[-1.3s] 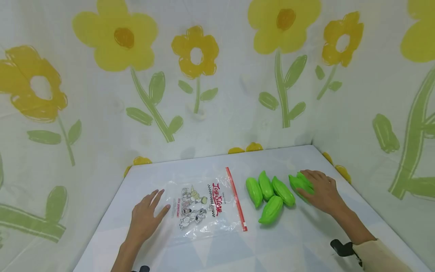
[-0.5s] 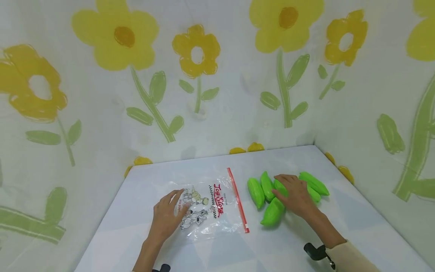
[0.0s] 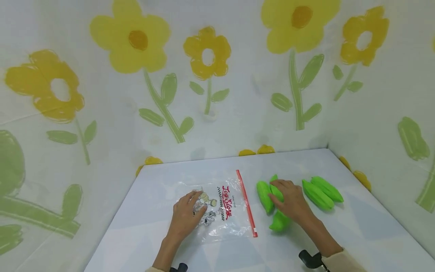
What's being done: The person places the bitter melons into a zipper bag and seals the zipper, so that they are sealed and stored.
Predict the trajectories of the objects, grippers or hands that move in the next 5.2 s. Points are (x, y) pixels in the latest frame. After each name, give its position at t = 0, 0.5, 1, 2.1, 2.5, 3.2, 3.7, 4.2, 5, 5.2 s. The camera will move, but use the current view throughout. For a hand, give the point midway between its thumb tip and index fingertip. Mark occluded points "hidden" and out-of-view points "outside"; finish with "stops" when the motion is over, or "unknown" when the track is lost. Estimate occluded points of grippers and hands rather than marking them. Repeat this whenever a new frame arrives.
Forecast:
left hand: (203, 200) (209, 201) (213, 202) (216, 203) (220, 201) (227, 201) (230, 203) (236, 197) (240, 200) (237, 201)
right hand: (269, 191) (260, 193) (250, 198) (239, 205) (245, 202) (246, 200) (242, 201) (238, 203) stops

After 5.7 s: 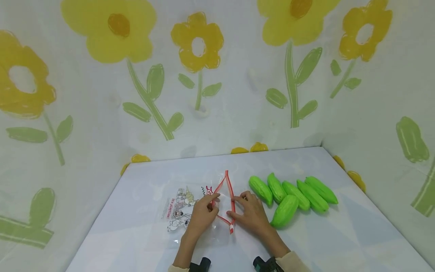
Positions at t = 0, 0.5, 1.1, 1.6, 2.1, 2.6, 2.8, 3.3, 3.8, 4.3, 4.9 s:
clear printed zipper bag with red zipper: (196, 208) (193, 206) (192, 203) (189, 204) (188, 202) (186, 202) stops
green bitter melon: (285, 211) (285, 211) (285, 211) (285, 211) (285, 211) (285, 211) (285, 213) (282, 215) (275, 209) (263, 200) (231, 191)
left hand: (217, 202) (207, 199) (204, 197) (201, 195) (198, 195) stops
right hand: (228, 206) (227, 207) (227, 208) (224, 204) (264, 190) (287, 200) (289, 204) (291, 211) (288, 207) (277, 199) (243, 192)

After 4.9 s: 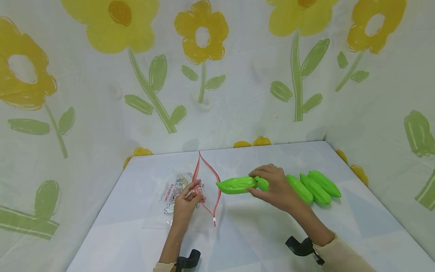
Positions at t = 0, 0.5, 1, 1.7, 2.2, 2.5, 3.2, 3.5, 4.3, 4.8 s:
green bitter melon: (238, 185) (223, 185) (218, 186) (211, 186) (209, 188) stops
right hand: (248, 186) (231, 185) (223, 186) (212, 185) (211, 187) (227, 182) (260, 178) (263, 177) (274, 182) (264, 181)

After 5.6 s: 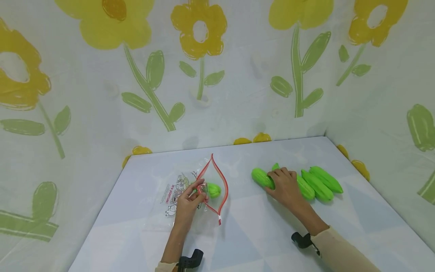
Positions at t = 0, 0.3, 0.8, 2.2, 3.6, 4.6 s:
green bitter melon: (263, 179) (263, 178) (259, 178) (224, 179) (214, 180) (216, 185)
right hand: (266, 182) (267, 181) (263, 182) (227, 182) (211, 182) (239, 179)

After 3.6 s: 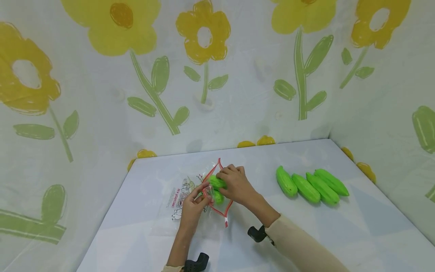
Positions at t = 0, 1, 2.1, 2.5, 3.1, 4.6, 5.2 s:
green bitter melon: (286, 181) (286, 181) (286, 181) (286, 181) (285, 181) (276, 182) (256, 192)
right hand: (216, 184) (243, 182) (279, 182) (285, 183) (288, 185) (280, 187) (264, 197)

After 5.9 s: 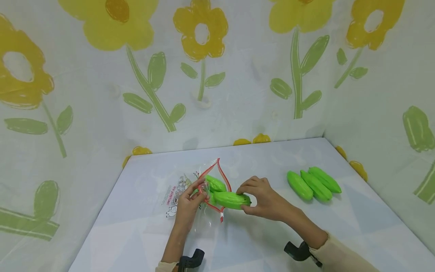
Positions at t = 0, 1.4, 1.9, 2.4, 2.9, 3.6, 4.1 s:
green bitter melon: (231, 199) (219, 197) stops
right hand: (239, 203) (220, 200) (215, 198) (220, 194) (243, 190) (277, 185) (295, 184)

